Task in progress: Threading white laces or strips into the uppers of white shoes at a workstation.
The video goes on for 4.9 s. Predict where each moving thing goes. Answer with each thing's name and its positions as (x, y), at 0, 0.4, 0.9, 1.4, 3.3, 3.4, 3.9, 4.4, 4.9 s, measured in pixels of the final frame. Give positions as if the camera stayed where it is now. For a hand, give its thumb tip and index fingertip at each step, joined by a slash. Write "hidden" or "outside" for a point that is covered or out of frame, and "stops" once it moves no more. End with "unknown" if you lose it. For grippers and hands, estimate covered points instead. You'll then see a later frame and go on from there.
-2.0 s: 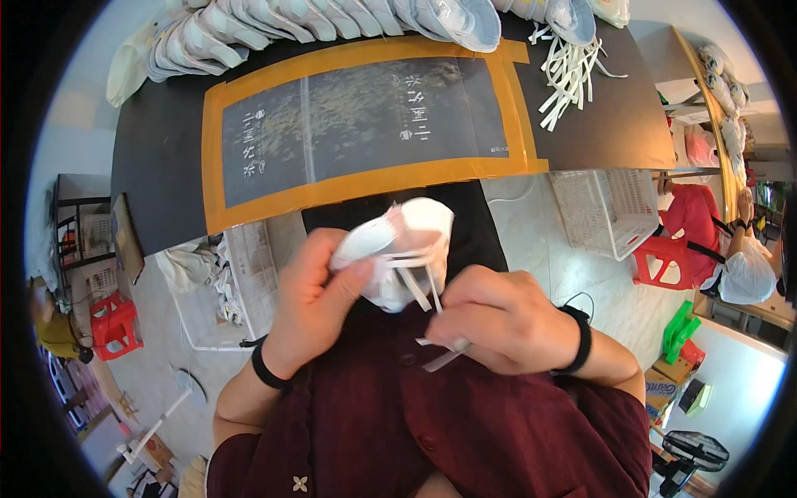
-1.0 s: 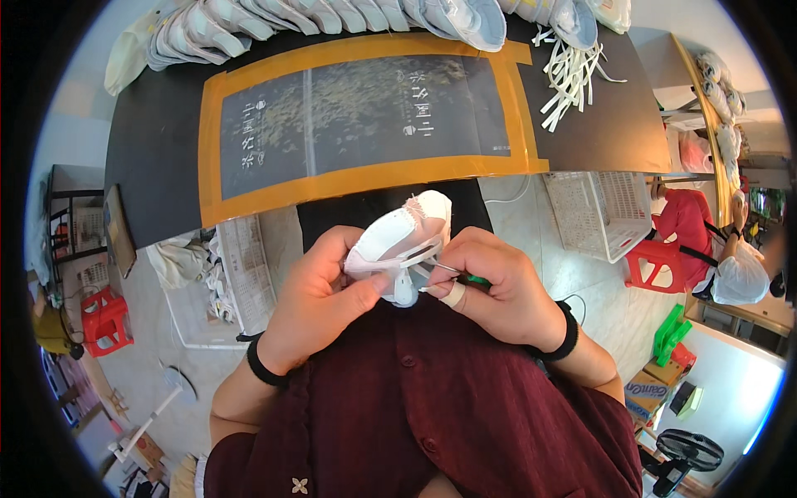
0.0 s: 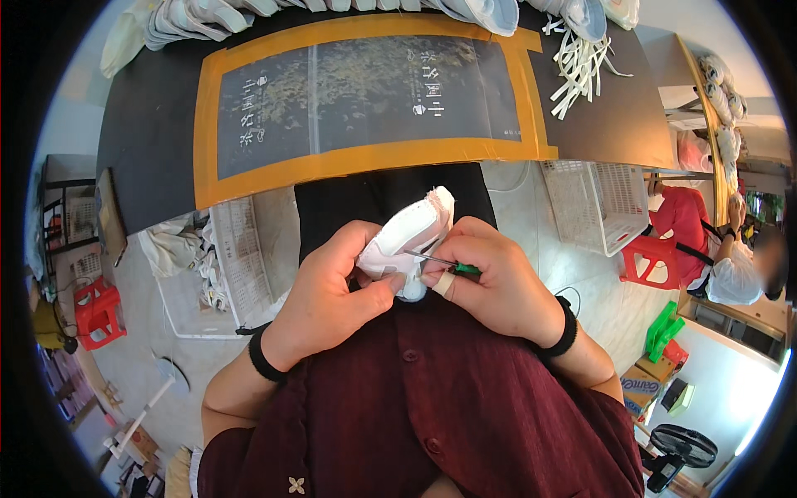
white and pink shoe upper: (408, 239) (410, 236) (322, 71) (326, 62) (331, 69) (329, 66) (334, 75) (371, 137) (371, 155)
green-handled lacing hook: (456, 266) (453, 261) (393, 168) hidden (316, 99) (317, 94) hidden hidden hidden
white shoelace: (417, 256) (393, 191) (354, 85) (350, 68) (343, 72) (343, 69) (347, 83) hidden hidden
left hand: (395, 281)/(393, 248) (398, 282)/(393, 240) (330, 129)/(301, 86) (327, 96)/(311, 74) (324, 105)/(328, 96) (323, 104)/(327, 95) (327, 105)/(330, 101) (344, 173)/(357, 155) (340, 188)/(357, 172)
right hand: (435, 279)/(437, 268) (431, 271)/(436, 264) (411, 196)/(418, 168) (376, 119)/(369, 106) (351, 121)/(341, 111) (350, 119)/(340, 109) (402, 128)/(411, 111) (392, 129)/(372, 115) (390, 149)/(383, 139)

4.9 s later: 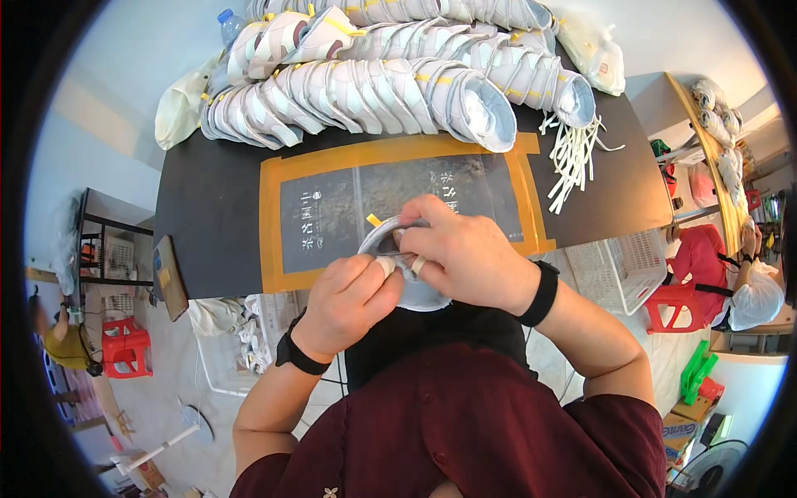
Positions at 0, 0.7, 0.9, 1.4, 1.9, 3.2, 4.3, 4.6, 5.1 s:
white and pink shoe upper: (406, 265) (412, 266) (414, 267) (413, 266) (416, 261) (397, 283) (401, 293) (402, 292) (439, 331)
green-handled lacing hook: hidden (431, 228) (431, 224) (431, 225) hidden hidden hidden (489, 237) (461, 282)
white shoelace: hidden (407, 256) (409, 254) (408, 254) hidden (408, 289) (411, 297) (410, 298) hidden
left hand: (383, 289)/(396, 279) (389, 299)/(403, 288) (392, 299)/(405, 290) (394, 300)/(406, 289) (386, 297)/(401, 285) (371, 278)/(371, 264) (379, 288)/(378, 273) (373, 283)/(374, 268) (411, 359)/(432, 360)
right hand: (420, 261)/(414, 252) (409, 239)/(405, 238) (412, 240)/(405, 236) (408, 239)/(402, 240) (425, 215)/(417, 212) (462, 285)/(449, 281) (452, 296)/(449, 295) (491, 256)/(487, 258) (433, 302)/(419, 289)

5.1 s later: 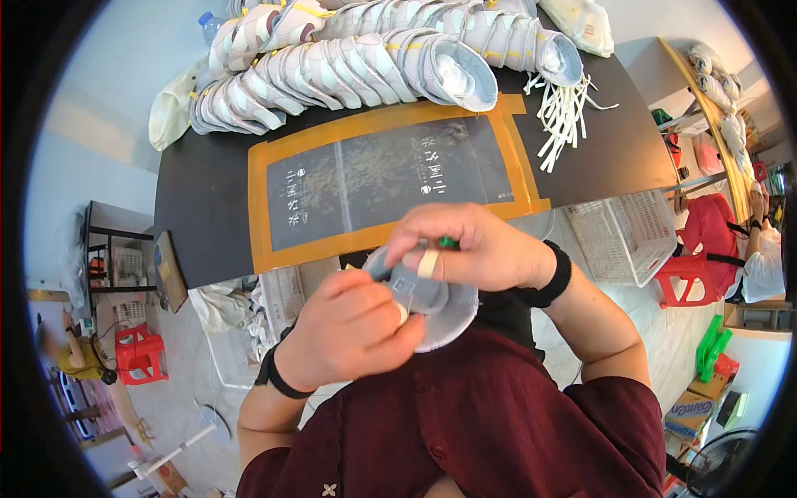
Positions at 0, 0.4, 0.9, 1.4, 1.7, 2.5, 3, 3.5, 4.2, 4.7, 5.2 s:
white and pink shoe upper: (423, 296) (396, 334) (407, 371) (413, 382) (413, 375) (387, 212) (372, 225) (364, 222) (352, 205) (314, 194) (322, 208)
green-handled lacing hook: (442, 242) (399, 335) (424, 347) (420, 351) (428, 336) (459, 224) (435, 231) (421, 231) (402, 232) (405, 211) (409, 181)
white shoelace: hidden hidden hidden hidden (397, 358) (386, 211) (396, 218) hidden hidden (317, 185) (326, 199)
left hand: (397, 330)/(417, 329) (362, 357)/(387, 361) (373, 376)/(399, 390) (383, 392)/(408, 402) (378, 391)/(402, 393) (286, 238)/(283, 217) (335, 253)/(338, 233) (373, 274)/(340, 232) (366, 241)/(356, 216) (292, 218)/(298, 187) (304, 211)/(306, 166)
right hand: (413, 264)/(399, 252) (423, 333)/(379, 327) (411, 366)/(403, 356) (406, 366)/(405, 355) (401, 348)/(397, 337) (425, 226)/(411, 202) (404, 237)/(399, 207) (394, 244)/(382, 226) (383, 241)/(379, 239) (381, 262)/(385, 266) (375, 189)/(367, 173)

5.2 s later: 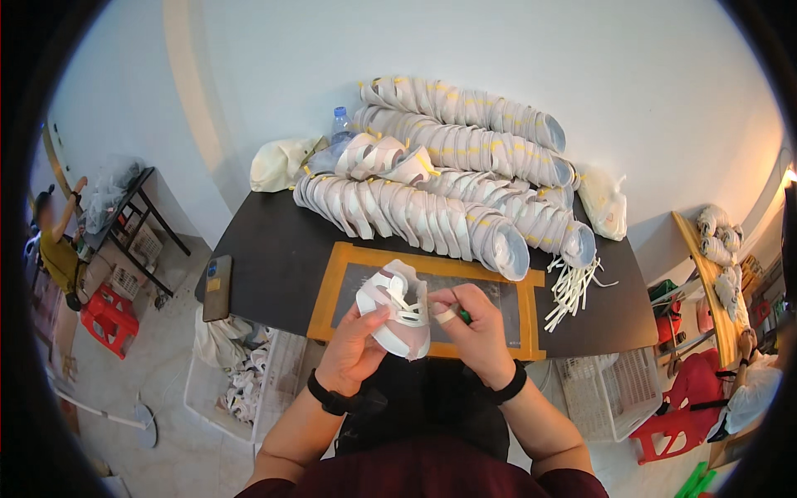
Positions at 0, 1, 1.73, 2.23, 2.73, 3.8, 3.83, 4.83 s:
white and pink shoe upper: (396, 310) (386, 313) (384, 310) (386, 311) (379, 306) (388, 300) (388, 299) (395, 298)
green-handled lacing hook: (461, 312) (426, 319) (421, 323) (421, 324) (400, 322) (409, 330) (409, 329) hidden
left hand: (388, 307)/(392, 278) (379, 309)/(385, 290) (387, 323)/(385, 300) (393, 324)/(391, 304) (386, 319)/(383, 300) (391, 314)/(388, 312) stops
right hand: (437, 311)/(436, 299) (404, 316)/(406, 314) (403, 321)/(408, 318) (405, 322)/(410, 319) (409, 333)/(410, 329) (415, 321)/(413, 318) (413, 323)/(411, 317) (408, 321)/(405, 317)

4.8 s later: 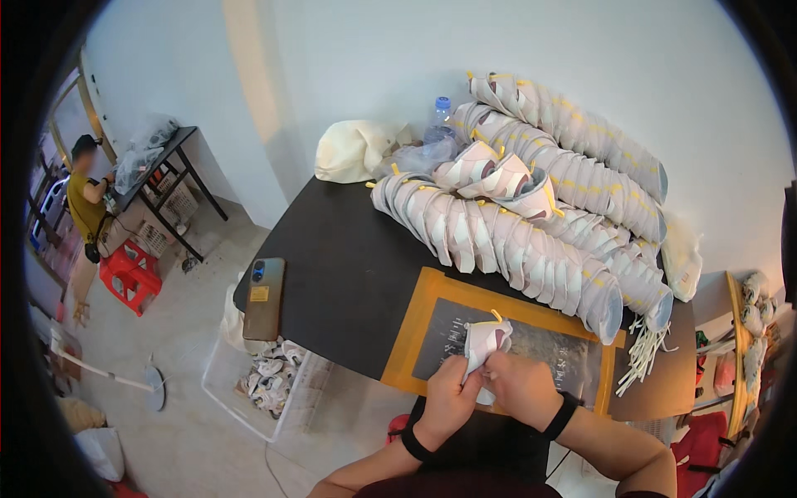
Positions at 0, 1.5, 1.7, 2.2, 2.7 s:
white and pink shoe upper: (486, 349) (465, 397) (469, 395) (468, 397) (462, 416)
green-handled lacing hook: hidden (493, 383) (483, 380) (500, 377) (511, 411)
white shoelace: hidden (469, 400) (473, 400) (471, 402) (464, 421)
left hand: (478, 372)/(474, 371) (457, 394)/(460, 368) (460, 400)/(463, 374) (455, 393)/(456, 367) (439, 401)/(453, 379)
right hand: (494, 375)/(492, 369) (479, 396)/(476, 386) (480, 387)/(475, 373) (482, 397)/(470, 386) (499, 421)/(487, 412)

